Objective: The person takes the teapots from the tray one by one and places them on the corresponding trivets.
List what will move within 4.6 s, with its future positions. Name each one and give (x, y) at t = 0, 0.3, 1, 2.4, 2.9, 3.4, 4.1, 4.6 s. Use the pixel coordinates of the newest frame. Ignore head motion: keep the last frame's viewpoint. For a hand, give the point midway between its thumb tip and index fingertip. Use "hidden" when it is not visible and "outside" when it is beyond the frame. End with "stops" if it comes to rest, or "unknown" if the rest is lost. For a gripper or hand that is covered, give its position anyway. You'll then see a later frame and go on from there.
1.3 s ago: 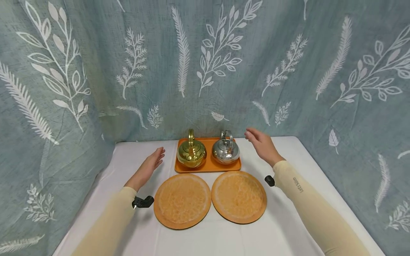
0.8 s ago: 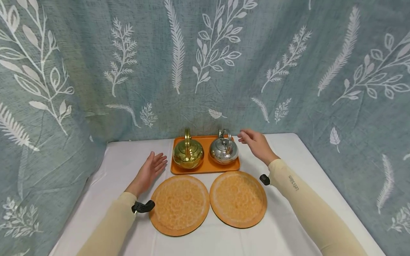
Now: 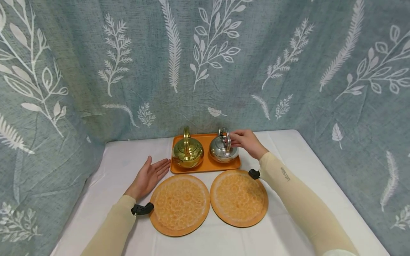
silver teapot: (224, 149) (223, 148) (226, 147) (232, 163) (235, 171) (238, 179) (243, 186) (243, 188)
right hand: (220, 134) (219, 135) (220, 135) (229, 151) (232, 160) (235, 168) (239, 175) (239, 179)

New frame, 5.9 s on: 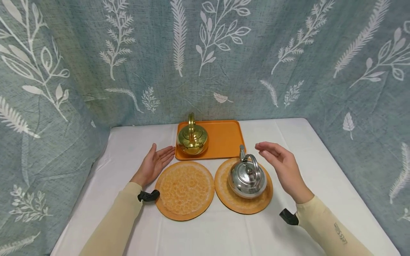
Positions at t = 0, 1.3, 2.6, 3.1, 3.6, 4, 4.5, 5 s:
right hand: (250, 147) (222, 117) (204, 111) (197, 113) (192, 118) (184, 122) stops

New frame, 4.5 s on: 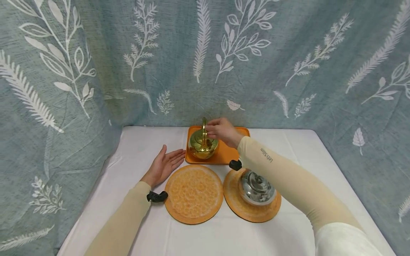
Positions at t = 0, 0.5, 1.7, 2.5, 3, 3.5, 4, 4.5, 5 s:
gold teapot: (204, 143) (203, 143) (206, 146) (207, 152) (204, 158) (199, 168) (198, 175) (196, 184) (195, 190)
right hand: (198, 125) (197, 126) (198, 127) (199, 130) (195, 137) (190, 148) (189, 156) (187, 165) (184, 170)

